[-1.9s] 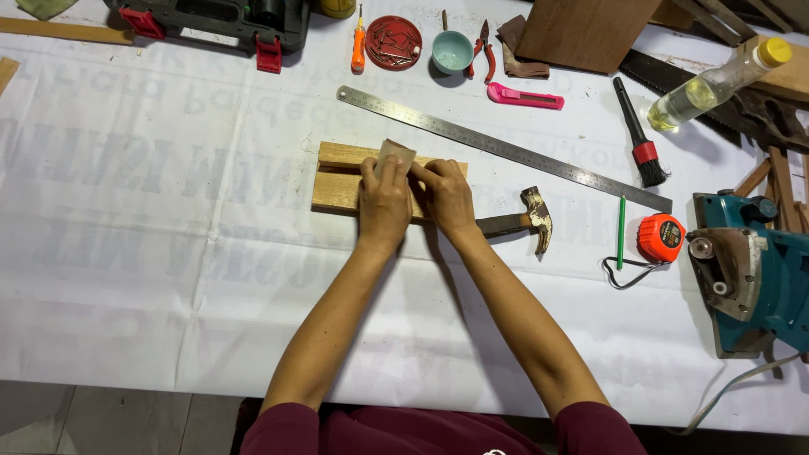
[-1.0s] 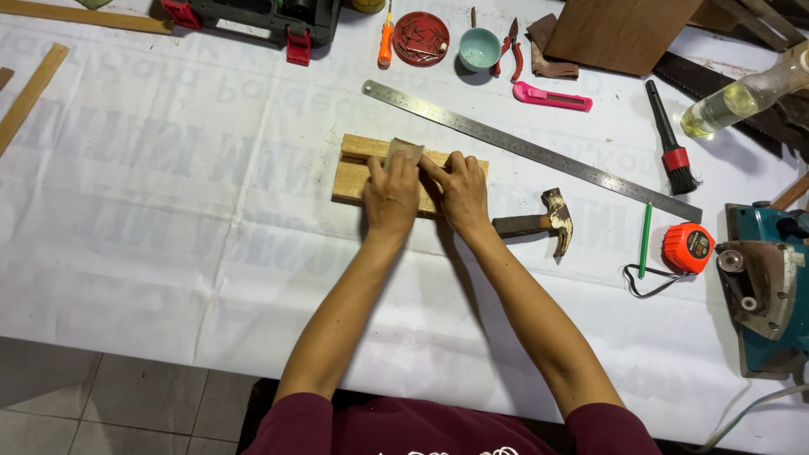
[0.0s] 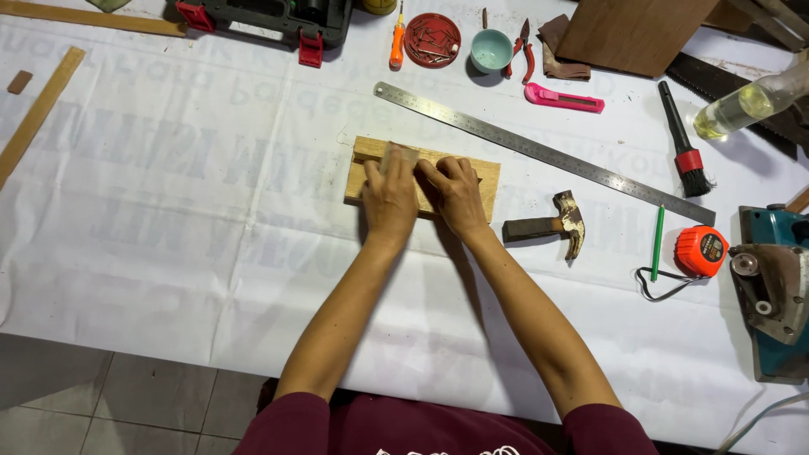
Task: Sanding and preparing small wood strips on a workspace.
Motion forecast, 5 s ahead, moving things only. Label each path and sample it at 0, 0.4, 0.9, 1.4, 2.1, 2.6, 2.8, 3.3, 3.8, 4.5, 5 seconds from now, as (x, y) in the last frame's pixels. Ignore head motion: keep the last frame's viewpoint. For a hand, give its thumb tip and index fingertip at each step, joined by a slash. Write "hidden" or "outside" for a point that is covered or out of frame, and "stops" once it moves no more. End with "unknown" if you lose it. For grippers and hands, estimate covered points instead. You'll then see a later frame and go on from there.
folded piece of sandpaper: (399, 158) (398, 162) (378, 158) (371, 158) (371, 157) (400, 162) (367, 157) (363, 160) (388, 169) (396, 169) (363, 163)
left hand: (405, 176)/(403, 156) (405, 181)/(400, 165) (384, 179)/(381, 161) (380, 174)/(377, 161) (381, 173)/(376, 161) (407, 180)/(407, 162) (377, 173)/(373, 161) (372, 175)/(364, 159) (384, 188)/(390, 169) (392, 189)/(399, 174) (367, 180)/(370, 167)

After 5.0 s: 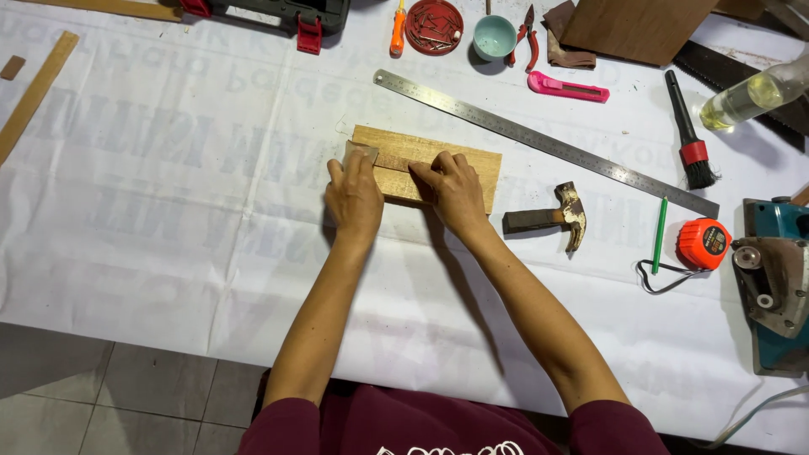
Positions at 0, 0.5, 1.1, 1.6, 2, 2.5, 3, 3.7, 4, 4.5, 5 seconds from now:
folded piece of sandpaper: (360, 155) (389, 157) (363, 153) (378, 154) (373, 152) (407, 156) (405, 155) (405, 155) (386, 153) (410, 158) (390, 156)
left hand: (364, 173)/(367, 160) (391, 178)/(396, 161) (367, 172)/(369, 157) (386, 172)/(385, 158) (380, 174)/(381, 159) (412, 180)/(411, 163) (404, 177)/(408, 160) (407, 176)/(409, 160) (388, 171)/(395, 157) (413, 178)/(416, 162) (388, 179)/(396, 163)
right hand: (424, 186)/(412, 167) (422, 184)/(414, 166) (428, 184)/(417, 163) (432, 188)/(420, 165) (433, 186)/(422, 163) (430, 188)/(423, 164) stops

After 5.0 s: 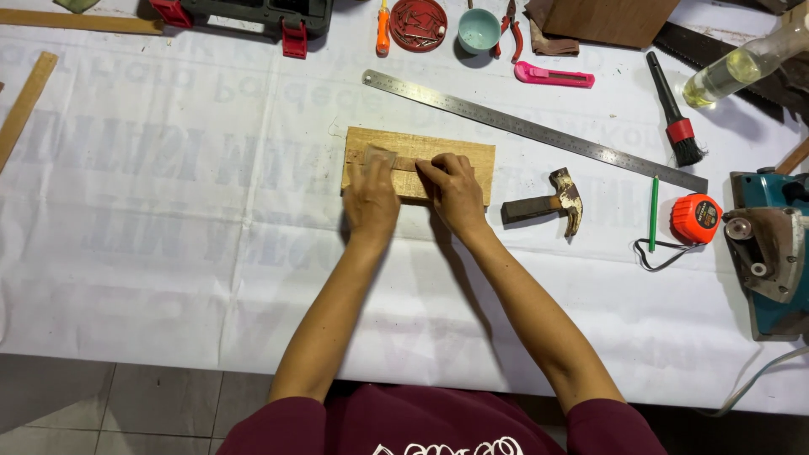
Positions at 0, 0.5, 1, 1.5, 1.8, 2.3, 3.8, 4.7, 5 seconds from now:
folded piece of sandpaper: (379, 159) (401, 155) (385, 162) (405, 156) (430, 160) (425, 160) (436, 161) (423, 158) (445, 155)
short thin wood strip: (408, 164) (406, 162) (398, 157) (394, 156) (400, 156) (402, 160) (386, 160) (391, 167) (393, 167)
left hand: (378, 182)/(385, 166) (411, 176)/(399, 158) (362, 164)/(373, 144) (371, 155)/(371, 144) (372, 156)/(374, 147) (393, 164)/(391, 148) (389, 160)/(393, 169) (404, 168)/(400, 164) (405, 169)/(398, 166)
right hand: (422, 180)/(418, 165) (415, 201)/(427, 146) (373, 199)/(395, 154) (394, 180)/(400, 150) (421, 184)/(429, 155) (414, 184)/(426, 157) (428, 184)/(436, 156) (415, 187)/(423, 156) (433, 182)/(443, 151)

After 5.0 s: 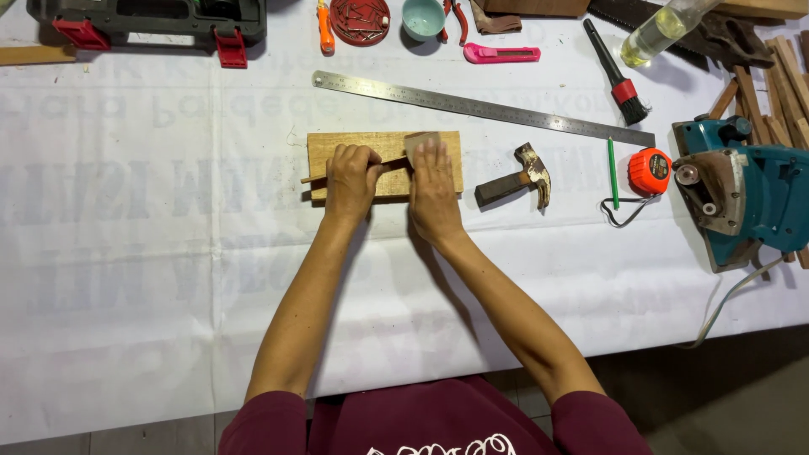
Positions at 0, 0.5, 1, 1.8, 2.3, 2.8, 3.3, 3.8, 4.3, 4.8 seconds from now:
folded piece of sandpaper: (423, 148) (399, 154) (421, 146) (391, 153) (399, 159) (361, 142) (357, 150) (352, 149) (327, 154) (351, 155)
left hand: (384, 167)/(376, 165) (385, 168)/(377, 165) (385, 168)/(376, 165) (395, 161)/(378, 166) (383, 152)/(385, 143) (368, 160)/(355, 147) (364, 166)/(354, 157) (352, 163)/(346, 162) (329, 169)/(324, 169) (356, 173)/(349, 171)
right hand: (415, 177)/(420, 144) (400, 185)/(401, 153) (415, 175)/(422, 144) (412, 188)/(398, 150) (420, 171)/(419, 139) (422, 171)/(407, 154) (402, 175)/(385, 158) (408, 174)/(388, 158) (406, 179)/(385, 164) (376, 196)/(370, 161)

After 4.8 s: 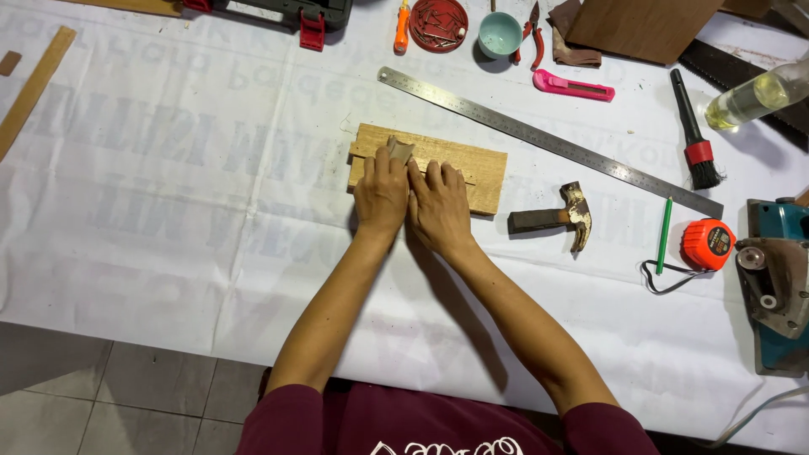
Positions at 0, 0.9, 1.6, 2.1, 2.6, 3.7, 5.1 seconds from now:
folded piece of sandpaper: (399, 150) (371, 142) (401, 144) (429, 151) (451, 154) (454, 157) (459, 159)
left hand: (400, 169)/(393, 165) (376, 160)/(368, 158) (406, 161)/(397, 157) (434, 165)/(430, 151) (422, 173)/(426, 157) (410, 165)/(418, 159) (420, 161)/(418, 161)
right hand: (412, 194)/(415, 160) (429, 186)/(427, 161) (451, 185)/(442, 172) (457, 184)/(453, 170) (420, 217)/(438, 155) (436, 203)/(448, 158) (448, 195)/(453, 159)

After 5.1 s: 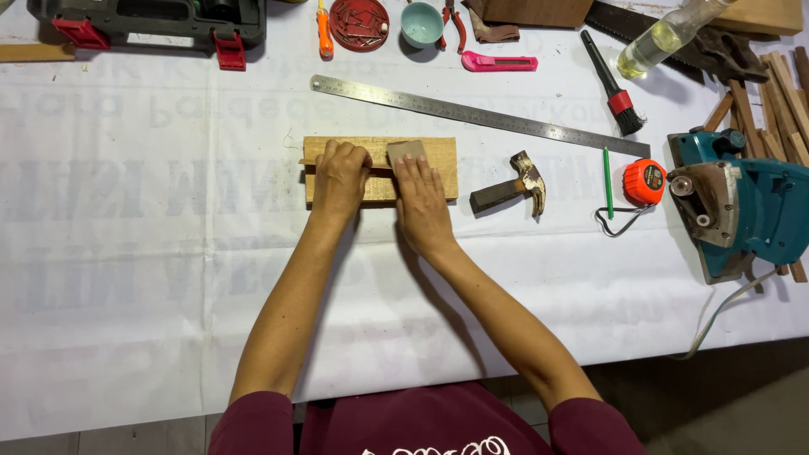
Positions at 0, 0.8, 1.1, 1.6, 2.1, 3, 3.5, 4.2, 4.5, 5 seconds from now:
folded piece of sandpaper: (406, 155) (406, 146) (390, 151) (418, 148) (403, 154) (395, 155) (399, 165) (375, 156) (354, 160) (343, 164)
short thin wood strip: (369, 166) (367, 166) (370, 169) (369, 170) (369, 170) (369, 169) (371, 167) (380, 168) (390, 169) (383, 172)
left hand: (367, 166)/(365, 166) (371, 169)/(365, 165) (372, 168)/(368, 164) (370, 172)/(366, 170) (370, 170)/(367, 169) (372, 171)/(368, 169) (395, 172)/(381, 147) (396, 181)/(369, 161) (362, 181)/(351, 178) (355, 183)/(348, 177)
right hand: (403, 193)/(400, 157) (399, 186)/(399, 152) (386, 192)/(383, 158) (416, 185)/(414, 153) (394, 190)/(394, 159) (393, 193)/(389, 161) (377, 224)/(416, 150) (386, 225)/(403, 162) (385, 232)/(412, 163) (381, 235)/(402, 168)

